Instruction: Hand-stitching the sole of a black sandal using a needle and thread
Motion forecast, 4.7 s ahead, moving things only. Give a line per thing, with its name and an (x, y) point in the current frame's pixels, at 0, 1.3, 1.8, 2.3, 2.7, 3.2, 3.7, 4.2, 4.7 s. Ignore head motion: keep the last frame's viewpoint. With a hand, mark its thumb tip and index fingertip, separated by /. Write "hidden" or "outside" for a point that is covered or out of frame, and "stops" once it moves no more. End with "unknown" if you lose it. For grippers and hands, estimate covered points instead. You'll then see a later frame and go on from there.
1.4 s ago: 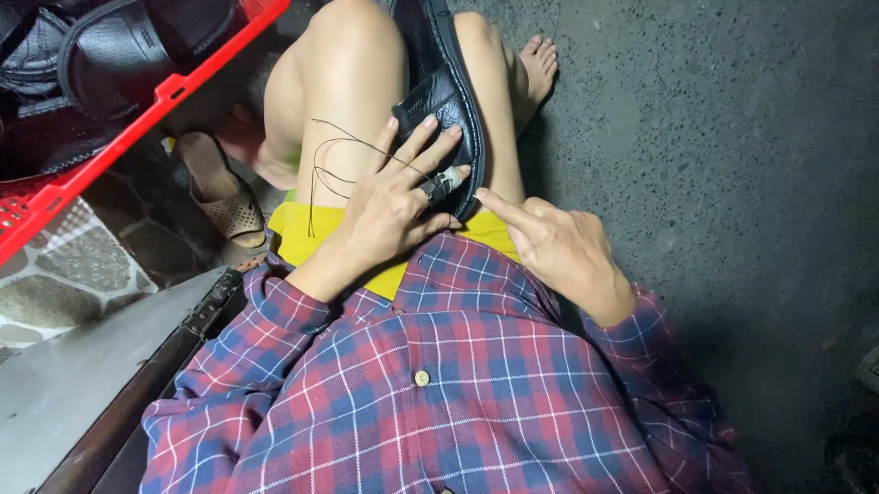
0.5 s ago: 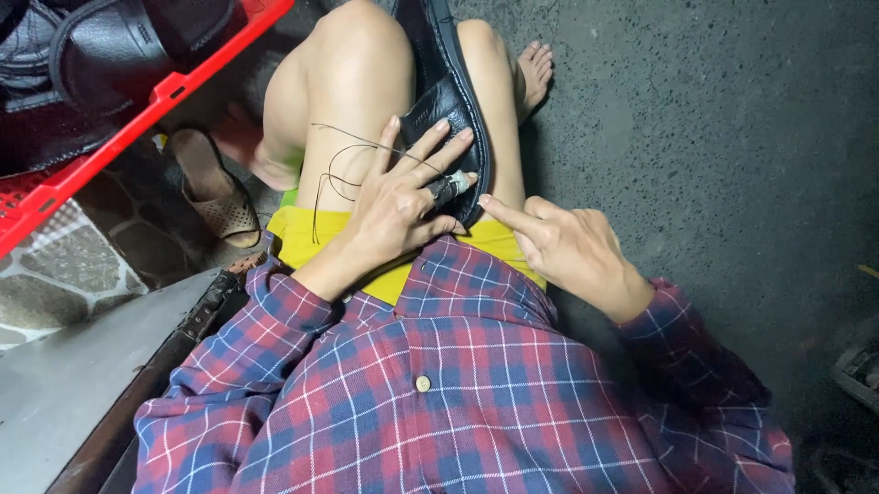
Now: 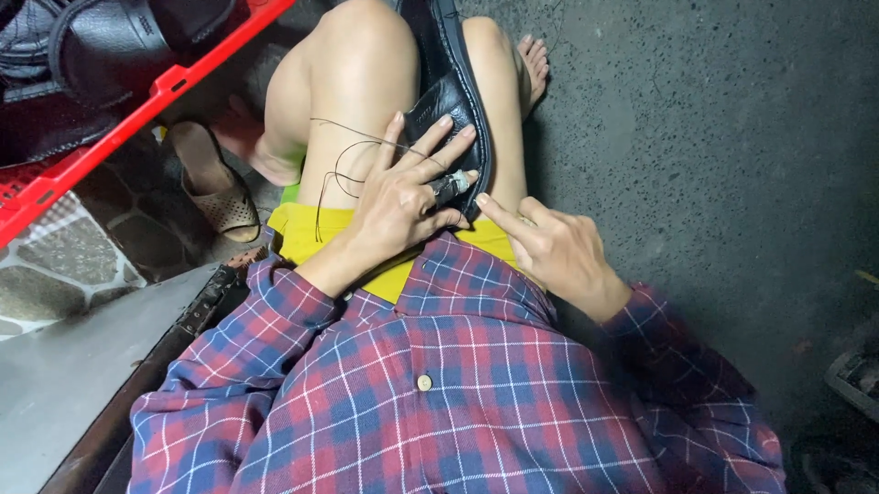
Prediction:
black leather sandal: (450, 107) (456, 136) (463, 136) (456, 131) (456, 130) (459, 132) (459, 135) (459, 137) (463, 149)
wooden-handled stitching awl: (516, 220) (494, 227) (498, 225) (499, 227) (525, 240) (527, 243) (524, 243) (508, 247) (649, 235)
black thread: (352, 143) (351, 181) (346, 196) (346, 191) (353, 200) (358, 185) (358, 181) (363, 184) (356, 187)
left hand: (466, 226)/(478, 178) (254, 165)/(286, 117) (443, 232)/(443, 231) (429, 225)/(423, 223) (462, 215)/(463, 188) (419, 248)/(421, 232) (436, 237)/(435, 237) (452, 222)/(448, 226) (445, 217)/(435, 221)
right hand: (517, 229)/(482, 202) (493, 222)/(479, 208) (496, 232)/(479, 217) (496, 234)/(478, 214) (533, 249)/(499, 224) (498, 244)/(501, 225) (491, 245)/(492, 238) (498, 248)/(481, 230) (654, 200)/(662, 177)

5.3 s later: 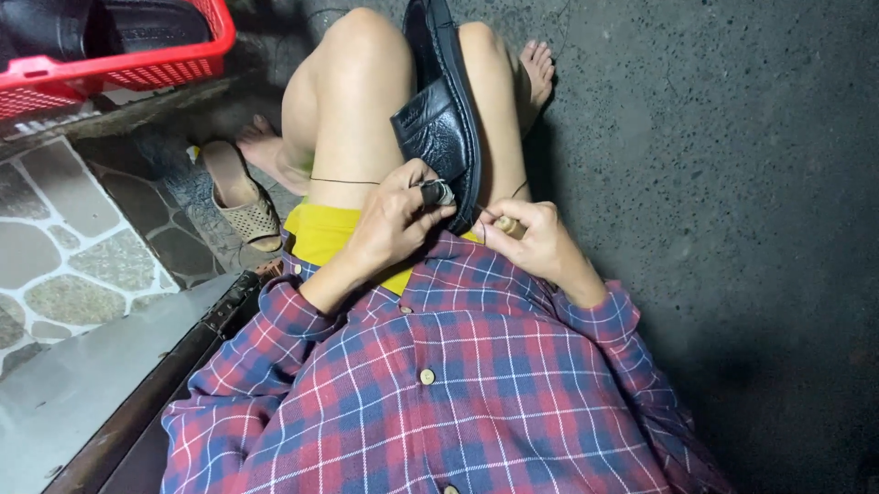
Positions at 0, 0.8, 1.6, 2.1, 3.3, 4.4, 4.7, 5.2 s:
black leather sandal: (441, 117) (448, 69) (448, 69) (440, 94) (439, 119) (433, 119) stops
wooden-handled stitching awl: (504, 224) (526, 210) (526, 206) (506, 208) (510, 219) (501, 210) stops
black thread: (354, 181) (369, 96) (363, 121) (360, 165) (336, 162) (329, 153) stops
left hand: (453, 210)/(443, 205) (523, 67)/(507, 92) (450, 195)/(472, 184) (253, 104)/(234, 129) (416, 226)/(404, 231) (426, 178)/(399, 183) stops
right hand: (479, 233)/(477, 226) (490, 216)/(476, 212) (485, 211)/(474, 209) (506, 218)/(485, 187) (488, 223)/(485, 210) (493, 212)/(480, 179) (502, 225)/(473, 202) (506, 221)/(470, 199)

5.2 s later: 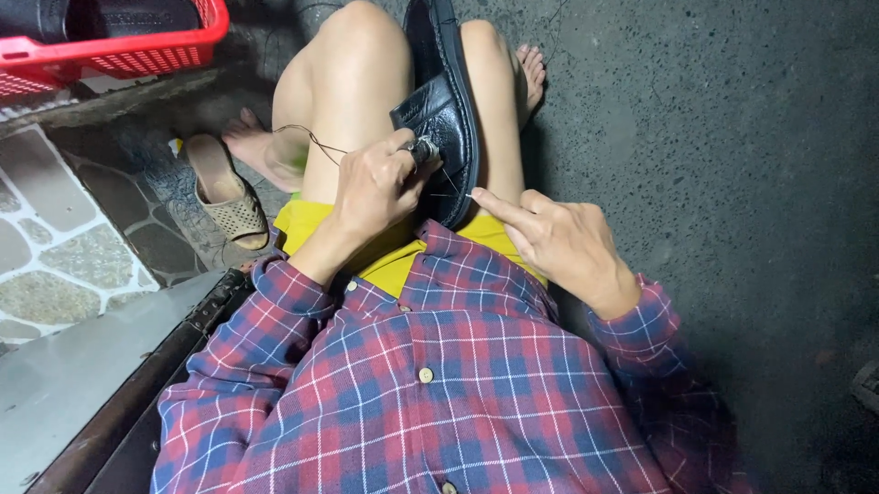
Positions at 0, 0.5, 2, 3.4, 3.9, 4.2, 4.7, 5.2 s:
wooden-handled stitching awl: (503, 213) (511, 214) (497, 198) (505, 212) (541, 229) (532, 231) (534, 232) (505, 229)
black thread: (327, 148) (325, 153) (330, 155) (344, 173) (348, 178) (350, 183) (347, 198) (343, 203)
left hand: (426, 173)/(403, 176) (458, 222)/(459, 160) (456, 220)/(460, 154) (452, 216)/(447, 200) (440, 200)/(430, 197) (425, 227)/(420, 233) (451, 232)/(451, 224) (439, 210)/(441, 212)
right hand: (509, 219)/(473, 197) (510, 224)/(474, 194) (496, 201)/(469, 192) (499, 218)/(473, 199) (558, 249)/(526, 221) (498, 236)/(506, 217) (491, 229)/(498, 221) (493, 235)/(478, 218)

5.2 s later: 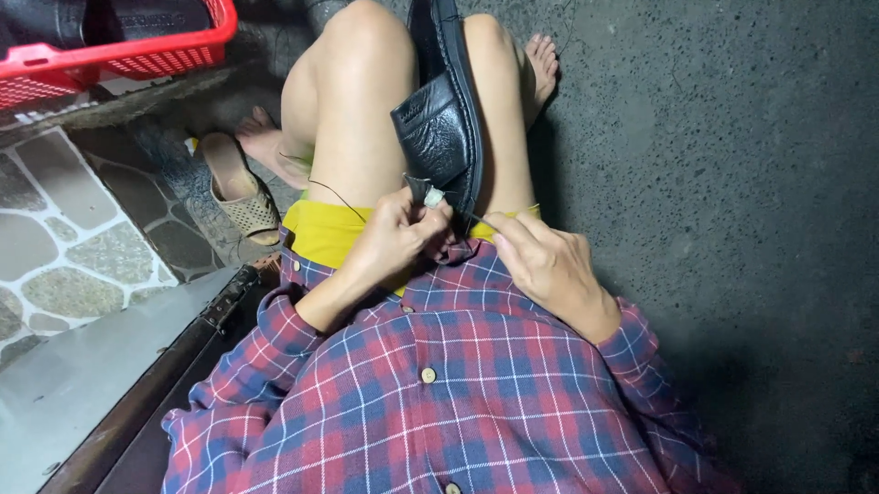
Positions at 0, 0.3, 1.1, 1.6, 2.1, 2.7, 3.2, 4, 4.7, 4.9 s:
wooden-handled stitching awl: (508, 231) (515, 235) (519, 196) (527, 196) (518, 187) (527, 207) (529, 210) (546, 211) (511, 210) (518, 212)
black thread: (346, 204) (338, 199) (478, 197) (476, 166) (465, 152) (441, 193) (470, 202) (502, 169) (506, 171) (515, 173)
left hand: (443, 210)/(446, 212) (433, 208)/(432, 209) (439, 208)/(442, 206) (497, 35)/(505, 56) outside/(458, 1) (370, 140)/(384, 150) (431, 194)/(433, 167) (443, 161)/(441, 129) (469, 262)/(470, 254) (443, 229)/(441, 218)
right hand: (496, 237)/(481, 218) (495, 234)/(478, 222) (490, 196)/(499, 199) (491, 193)/(487, 197) (477, 187)/(480, 196) (488, 217)/(486, 212) (488, 220)/(485, 213) (541, 210)/(537, 166) (481, 206)/(479, 217) (483, 215)/(484, 213)

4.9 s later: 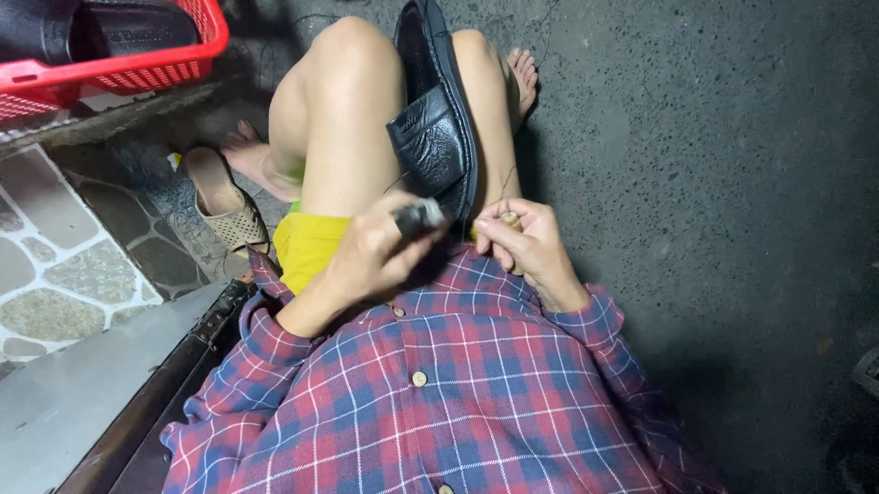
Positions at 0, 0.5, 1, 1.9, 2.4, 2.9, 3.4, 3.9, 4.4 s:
wooden-handled stitching awl: (508, 217) (568, 211) (514, 209) (518, 192) (520, 189) (525, 192) (519, 221) (500, 224) (467, 197)
black thread: (505, 180) (501, 220) (484, 210) (496, 177) (491, 171) (493, 166) (470, 215) (376, 129) (440, 192)
left hand: (438, 235)/(436, 224) (441, 231)/(433, 224) (467, 240)/(454, 245) (449, 236)/(435, 230) (421, 174)/(415, 169) (449, 246)/(427, 245) (461, 222)/(457, 213) (389, 175)/(393, 172) (449, 209)/(448, 188)
right hand: (476, 220)/(476, 219) (535, 202)/(544, 194) (479, 206)/(481, 199) (488, 184)/(488, 184) (488, 186)/(490, 183) (496, 189)/(497, 185) (481, 217)/(485, 207) (473, 224)/(472, 217) (451, 190)/(447, 189)

